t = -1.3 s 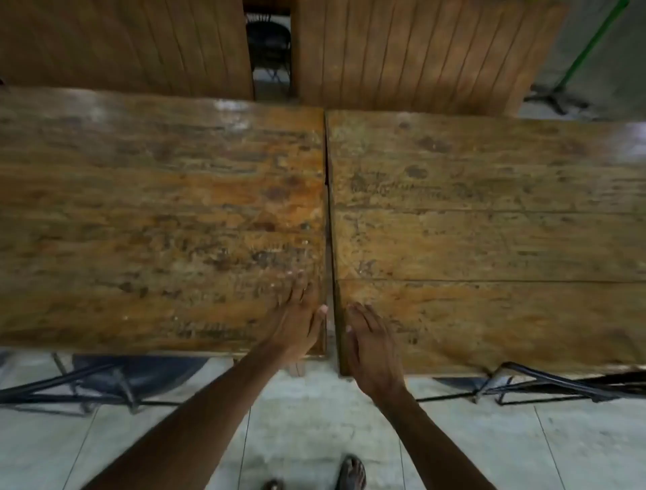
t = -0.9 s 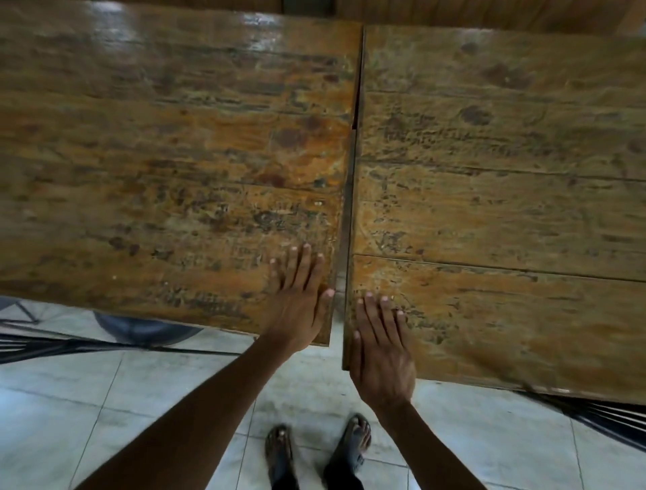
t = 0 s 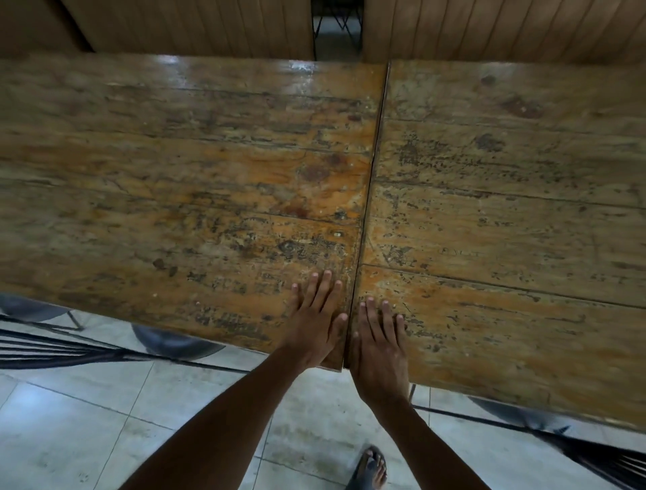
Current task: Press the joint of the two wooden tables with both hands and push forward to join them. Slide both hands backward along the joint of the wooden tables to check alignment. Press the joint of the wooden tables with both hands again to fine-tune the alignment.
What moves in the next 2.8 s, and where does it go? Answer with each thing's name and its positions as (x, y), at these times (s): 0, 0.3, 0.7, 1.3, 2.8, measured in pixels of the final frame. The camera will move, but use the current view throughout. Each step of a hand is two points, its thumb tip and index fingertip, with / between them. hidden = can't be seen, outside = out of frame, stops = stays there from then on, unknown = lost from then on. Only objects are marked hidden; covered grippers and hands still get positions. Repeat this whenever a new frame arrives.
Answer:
worn orange-brown wooden table: (161, 187) (111, 171) (111, 171) (111, 171) (116, 181)
yellow-brown wooden plank table: (525, 227) (514, 217) (514, 217) hidden hidden
left hand: (345, 313)/(336, 282) (289, 304)/(280, 265) outside outside outside
right hand: (356, 333)/(365, 307) (292, 305)/(307, 277) outside outside outside

